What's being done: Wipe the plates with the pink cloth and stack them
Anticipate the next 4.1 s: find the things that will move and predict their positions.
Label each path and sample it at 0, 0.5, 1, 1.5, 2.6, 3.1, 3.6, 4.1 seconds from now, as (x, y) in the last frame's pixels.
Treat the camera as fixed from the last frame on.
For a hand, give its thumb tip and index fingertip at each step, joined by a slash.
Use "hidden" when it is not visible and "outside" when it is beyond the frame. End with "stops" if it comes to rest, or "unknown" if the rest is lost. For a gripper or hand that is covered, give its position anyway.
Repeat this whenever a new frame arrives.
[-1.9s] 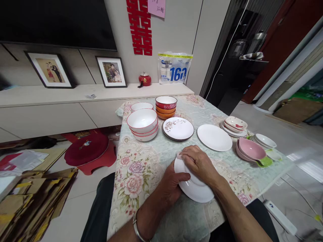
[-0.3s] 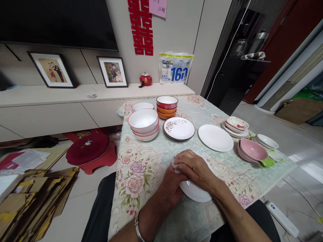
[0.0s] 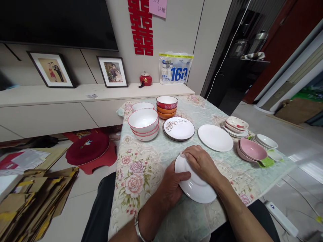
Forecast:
white floral plate with dark rim: (196, 178) (194, 174) (196, 174) (194, 174) (193, 172) stops
pink cloth: (183, 155) (184, 153) (187, 154) (175, 162) (195, 158) (186, 156) (183, 160) (176, 165)
left hand: (193, 175)/(189, 158) (193, 174)/(189, 156) (190, 172)/(188, 156) (173, 153)/(187, 153) (179, 157)/(189, 152) (178, 158)/(187, 154) (178, 158)/(187, 155) (174, 155)/(186, 155)
right hand: (187, 153)/(182, 156) (188, 153)/(184, 153) (191, 151)/(188, 155) (177, 164)/(172, 162) (198, 159)/(195, 155) (190, 155)/(189, 155) (186, 158)/(187, 161) (177, 164)/(177, 168)

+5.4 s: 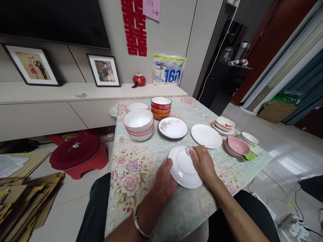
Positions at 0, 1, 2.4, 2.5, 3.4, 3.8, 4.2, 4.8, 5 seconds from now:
pink cloth: (189, 151) (187, 150) (176, 165) (177, 158) (186, 166) (189, 156) (175, 152) (198, 167) (190, 173)
right hand: (192, 150)/(190, 150) (189, 151)/(186, 152) (181, 171)/(175, 160) (181, 161)/(176, 153) (188, 167)/(185, 167) (190, 158)/(189, 156) (177, 151)/(174, 151) (200, 167)/(197, 161) (193, 180)/(191, 165)

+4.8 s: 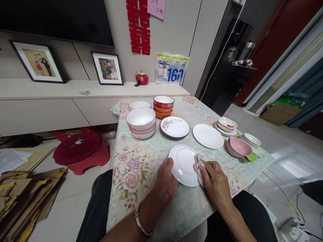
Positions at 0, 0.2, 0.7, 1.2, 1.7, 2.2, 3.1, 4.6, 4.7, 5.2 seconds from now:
white floral plate with dark rim: (186, 165) (186, 165) (182, 162) (184, 163) (184, 162) (186, 164) (198, 166) (191, 169) stops
pink cloth: (199, 167) (191, 172) (175, 149) (180, 169) (193, 153) (175, 159) (221, 157) (175, 159) (180, 165) (177, 152)
left hand: (174, 157)/(177, 152) (174, 157)/(178, 153) (169, 151)/(178, 146) (170, 153)/(182, 151) (170, 153)/(177, 148) (172, 153)/(181, 150) (202, 186)/(211, 173) (181, 165)/(179, 155) (181, 168)/(180, 155) (181, 175)/(185, 155)
right hand: (201, 167)/(198, 160) (193, 179)/(192, 164) (176, 149)/(175, 147) (184, 178)/(175, 167) (195, 151)/(191, 148) (176, 161)/(172, 155) (220, 155)/(217, 149) (180, 163)/(175, 162) (184, 172)/(176, 170) (185, 158)/(176, 148)

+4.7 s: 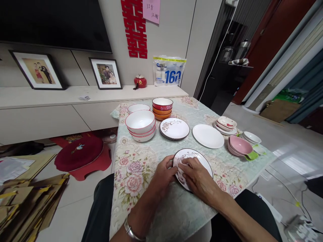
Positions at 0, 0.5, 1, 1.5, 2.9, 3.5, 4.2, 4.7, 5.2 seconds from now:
white floral plate with dark rim: (193, 170) (193, 172) (192, 171) (193, 171) (194, 169) (194, 170) (194, 169) (190, 160) (192, 159)
pink cloth: (181, 166) (178, 153) (190, 151) (180, 173) (198, 184) (188, 154) (201, 164) (201, 165) (201, 167)
left hand: (182, 170)/(180, 156) (182, 176)/(186, 156) (183, 176)/(186, 154) (181, 169)/(187, 159) (183, 164)/(183, 154) (184, 164)/(184, 154) (183, 164)/(184, 155) (176, 158)/(177, 151) (176, 158)/(177, 153)
right hand: (185, 173)/(177, 172) (186, 159)/(177, 149) (196, 158)/(189, 152) (189, 179)/(176, 176) (202, 189)/(192, 192) (191, 154)/(188, 155) (207, 167)/(197, 165) (209, 164)/(203, 157) (206, 178)/(199, 167)

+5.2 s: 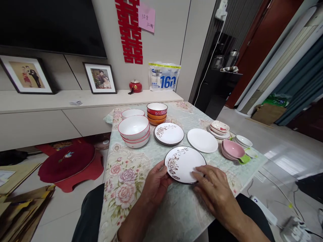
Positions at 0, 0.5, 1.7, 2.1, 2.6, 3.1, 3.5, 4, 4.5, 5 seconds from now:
white floral plate with dark rim: (185, 165) (195, 159) (202, 139) stops
white floral plate with dark rim: (169, 133) (169, 133) (169, 133) (169, 133) (169, 133) (170, 133) (170, 136) (172, 155) (173, 168) (181, 177)
left hand: (170, 165)/(171, 159) (172, 163)/(175, 158) (180, 169)/(179, 164) (180, 170)/(179, 165) (181, 171)/(179, 165) (179, 170)/(177, 164) (167, 160)/(170, 158) (161, 158)/(165, 147) (161, 166)/(164, 157) (172, 174)/(175, 162)
right hand: (200, 184)/(193, 173) (207, 175)/(197, 170) (203, 150)/(201, 150) (204, 150)/(200, 148) (188, 146)/(185, 141) (176, 145)/(174, 146) (176, 147)/(174, 150) (184, 173)/(176, 169) (197, 179)/(194, 164) (199, 171)/(196, 163)

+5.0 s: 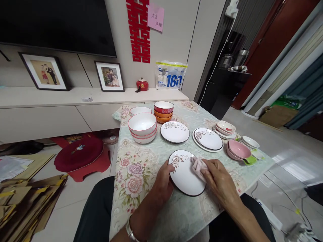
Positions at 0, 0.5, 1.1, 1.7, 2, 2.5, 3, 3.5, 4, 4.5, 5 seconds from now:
pink cloth: (199, 167) (185, 152) (185, 155) (180, 165) (170, 158) (178, 172) (191, 159) (177, 176) (198, 165) (176, 167) (189, 152)
left hand: (178, 169)/(181, 158) (177, 162)/(177, 152) (174, 159)/(176, 152) (168, 155)/(178, 152) (165, 154)/(176, 150) (173, 157)/(179, 153) (173, 160)/(176, 152) (175, 159)/(177, 152) stops
right hand: (205, 169)/(201, 161) (189, 154)/(187, 157) (189, 155)/(187, 156) (184, 167)/(178, 167) (172, 160)/(168, 157) (181, 175)/(173, 171) (196, 161)/(193, 162) (179, 178)/(174, 180) (202, 168)/(198, 168) (181, 172)/(176, 171) (192, 154)/(190, 151)

